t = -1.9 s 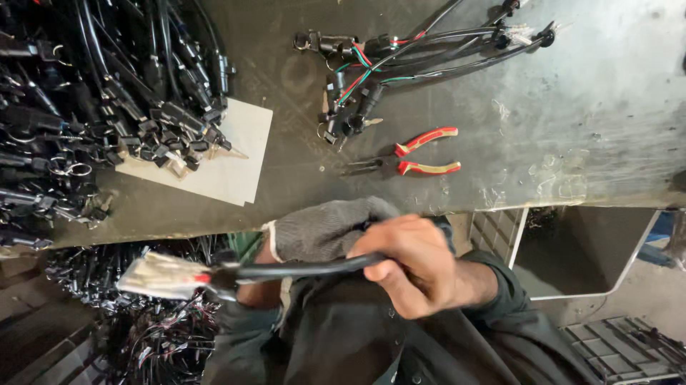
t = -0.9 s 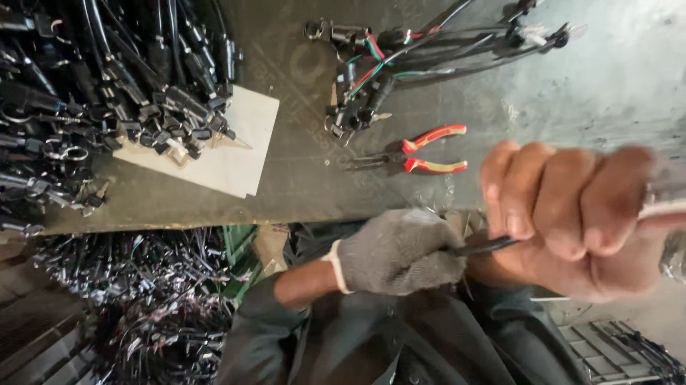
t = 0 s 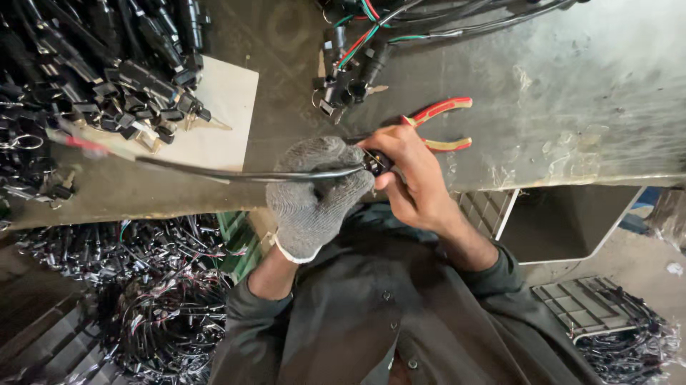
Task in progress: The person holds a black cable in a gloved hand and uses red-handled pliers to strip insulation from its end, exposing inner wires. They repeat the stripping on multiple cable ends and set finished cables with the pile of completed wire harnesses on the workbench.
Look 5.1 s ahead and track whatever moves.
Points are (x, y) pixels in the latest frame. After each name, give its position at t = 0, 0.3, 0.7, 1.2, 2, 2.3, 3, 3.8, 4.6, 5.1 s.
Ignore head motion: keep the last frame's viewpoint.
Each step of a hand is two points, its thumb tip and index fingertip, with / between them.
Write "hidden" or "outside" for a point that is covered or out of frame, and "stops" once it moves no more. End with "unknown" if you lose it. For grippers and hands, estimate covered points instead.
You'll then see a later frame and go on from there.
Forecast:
red-handled pliers: (420, 128) (420, 128) (420, 128) (420, 128) (420, 128) (420, 128) (400, 170) (397, 165) (399, 170) (420, 127)
black ignition switch harness: (263, 176) (261, 167) (256, 142) (252, 128) (354, 61) (339, 64) (458, 100) (420, 86) (479, 113) (201, 142)
left hand: (368, 177)/(350, 159) (364, 184)/(348, 161) (361, 181)/(351, 146) (372, 182)/(374, 160) (368, 171)/(369, 138) (329, 154)/(338, 135) (383, 218)/(362, 135) (366, 186)/(343, 148) (382, 226)/(386, 158) (254, 146)/(190, 85)
right hand: (372, 175)/(370, 143) (367, 180)/(367, 148) (361, 179)/(363, 147) (373, 172)/(360, 166) (395, 153)/(381, 127) (384, 174)/(413, 112) (374, 168)/(395, 150) (376, 159)/(403, 152) (369, 173)/(392, 150) (391, 146)/(422, 112)

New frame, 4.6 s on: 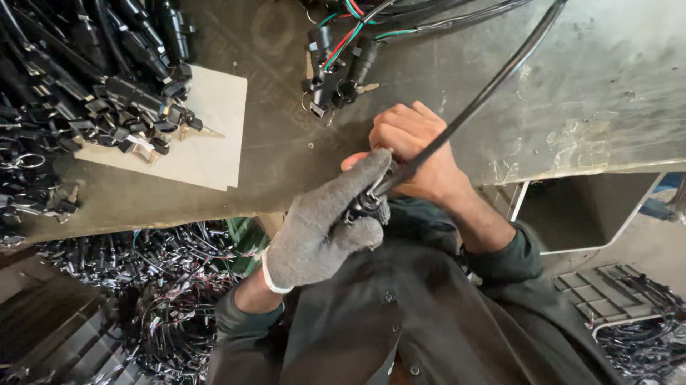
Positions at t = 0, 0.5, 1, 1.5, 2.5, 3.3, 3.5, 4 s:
red-handled pliers: (392, 171) (412, 126) (424, 120) stops
black ignition switch harness: (472, 109) (188, 154) hidden hidden hidden hidden hidden hidden
black ignition switch harness: (375, 11) (375, 11) (346, 41) (438, 73) (295, 159) (294, 121) (279, 186) (235, 183)
left hand: (377, 229)/(377, 160) (243, 155)/(173, 98) (340, 120)/(303, 49) (376, 201)/(384, 156) (340, 185)/(343, 165) (333, 171)/(345, 148) (351, 174)/(340, 152) (352, 188)/(328, 120)
right hand: (365, 173)/(387, 149) (387, 145)/(416, 108) (381, 62)/(366, 33) (385, 152)/(392, 154) (367, 203)/(385, 160) (362, 169)/(337, 126) (374, 170)/(363, 137) (364, 181)/(358, 149)

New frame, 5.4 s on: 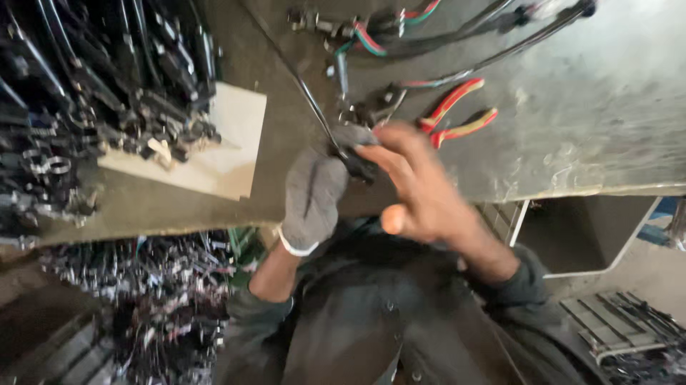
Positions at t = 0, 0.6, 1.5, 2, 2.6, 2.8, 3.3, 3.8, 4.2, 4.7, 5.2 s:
red-handled pliers: (437, 128) (439, 168) (391, 183) (393, 191) (389, 178) (394, 180) (394, 177) (424, 136) stops
black ignition switch harness: (300, 86) (435, 106) (377, 101) (406, 103) (406, 101) (401, 103) (427, 100) hidden hidden hidden hidden
black ignition switch harness: (431, 44) (431, 44) (431, 44) (431, 44) (431, 44) (431, 44) (431, 44) (442, 41) (498, 65) (503, 94) (343, 223)
black ignition switch harness: (431, 9) hidden hidden hidden hidden hidden hidden outside (499, 54) (484, 62) (484, 62)
slim black key switch harness: (407, 52) (407, 52) (407, 52) (407, 52) (407, 52) (407, 52) (407, 52) (415, 51) (424, 77) (436, 109) (436, 109)
black key switch harness: (477, 73) (477, 73) (477, 73) (477, 73) (477, 73) (477, 73) (477, 73) (475, 55) (453, 80) (428, 108) (428, 108)
left hand: (348, 168)/(350, 158) (357, 202)/(374, 168) (371, 201)/(338, 159) (372, 201)/(355, 157) (380, 207)/(349, 152) (381, 205)/(352, 149) (366, 216)/(347, 160) (329, 134)/(298, 72) (406, 165)/(414, 110) (383, 190)/(391, 171) (317, 202)/(320, 170)
right hand: (376, 220)/(371, 147) (397, 177)/(401, 160) (385, 186)/(399, 172) (375, 185)/(390, 168) (377, 180)/(381, 157) (365, 173)/(396, 163) (363, 166)/(392, 150) outside (407, 112)/(407, 113) (481, 134)/(425, 147) (343, 234)/(349, 219)

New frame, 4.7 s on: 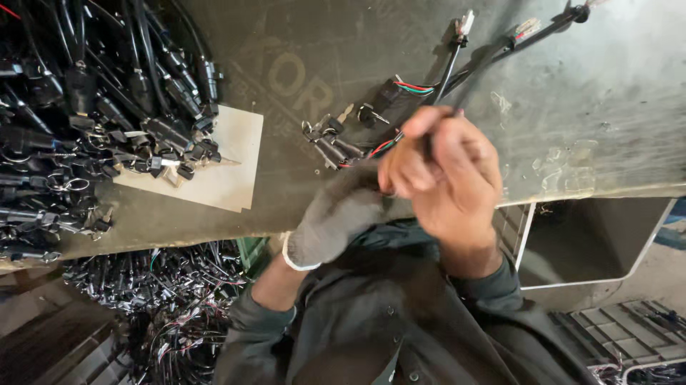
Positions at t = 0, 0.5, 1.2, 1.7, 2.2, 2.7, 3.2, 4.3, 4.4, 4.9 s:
black ignition switch harness: (456, 107) (327, 226) (444, 253) (285, 159) (232, 189) (230, 152) (235, 183) (274, 245) (243, 254) (267, 116)
left hand: (374, 199)/(381, 181) (310, 212)/(312, 182) (437, 267)/(442, 254) (339, 182)/(339, 162) (367, 205)/(350, 183) (356, 189)/(339, 174) (366, 207)/(349, 197) (365, 268)/(372, 243) (365, 259)/(368, 241) (315, 201)/(317, 180)
right hand: (453, 143)/(404, 157) (336, 242)/(341, 227) (619, 228)/(557, 240) (371, 203)/(353, 175) (372, 202)/(363, 170) (361, 191)/(361, 159) (365, 211)/(360, 176) (366, 250)/(356, 243) (374, 260)/(355, 250) (340, 245)/(342, 184)

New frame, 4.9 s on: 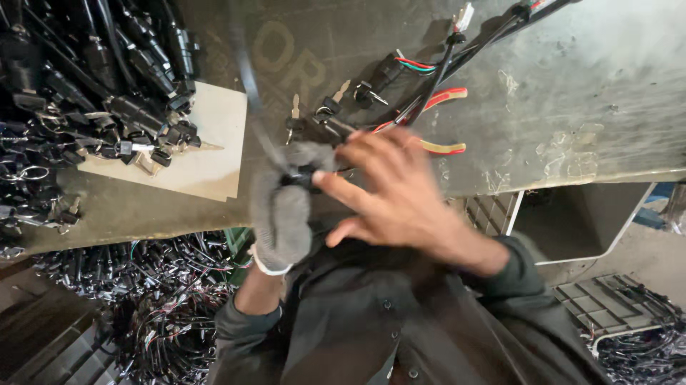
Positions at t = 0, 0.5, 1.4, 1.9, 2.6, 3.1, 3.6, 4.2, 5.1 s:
red-handled pliers: (431, 122) (431, 122) (451, 146) (384, 176) (381, 175) (390, 200) (383, 175) (381, 171) (394, 190)
black ignition switch harness: (253, 96) (210, 126) (417, 105) (429, 132) (363, 99) (391, 95) (430, 116) (414, 121) (406, 108)
black ignition switch harness: (474, 51) (479, 49) (487, 59) stops
slim black key switch harness: (427, 96) (395, 85) outside stops
black key switch harness: (415, 103) (424, 76) outside stops
left hand: (308, 192)/(310, 167) (291, 213)/(293, 189) (340, 199)/(355, 153) (357, 221)/(348, 152) (365, 203)/(319, 161) (371, 199)/(347, 149) (364, 230)/(348, 160) (362, 218)/(329, 160) (353, 199)/(332, 177)
right hand: (336, 238)/(338, 173) (391, 88)/(391, 81) (402, 156)/(407, 140) (351, 161)/(384, 146) (365, 165)/(379, 148) (371, 170)/(402, 173) (366, 167)/(373, 143) (351, 164)/(379, 145) (367, 184)/(394, 168)

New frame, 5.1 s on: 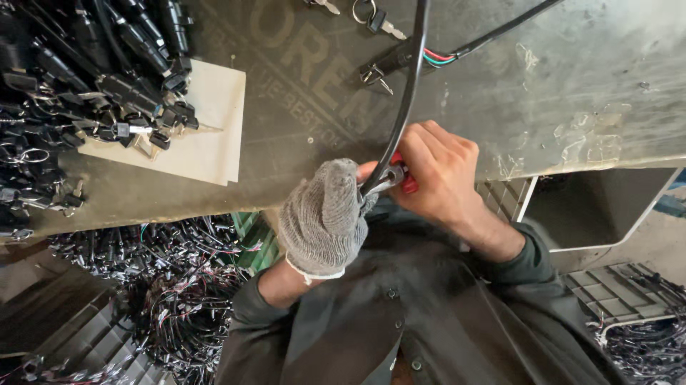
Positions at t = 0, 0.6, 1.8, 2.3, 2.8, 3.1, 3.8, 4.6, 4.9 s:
red-handled pliers: (399, 174) (387, 178) (399, 183) (387, 149) (393, 134) stops
black ignition switch harness: (413, 86) (466, 169) (472, 179) (349, 98) hidden hidden hidden hidden hidden
black ignition switch harness: (502, 30) (502, 30) (502, 30) (502, 30) (484, 40) (399, 92) (303, 193) (472, 222) (287, 116)
left hand: (356, 184)/(332, 160) (379, 237)/(382, 166) (387, 243)/(387, 172) (331, 181)/(297, 120) (379, 149)/(346, 69) (377, 199)/(388, 188) (255, 207)/(296, 204) (410, 257)/(411, 238) (315, 153)/(330, 125)
right hand: (371, 168)/(399, 152) (338, 172)/(371, 155) (358, 161)/(385, 159) (356, 158)/(385, 127) (447, 97)/(436, 102) (443, 127)/(400, 110) (335, 192)/(341, 177) outside/(661, 171) (368, 150)/(341, 111)

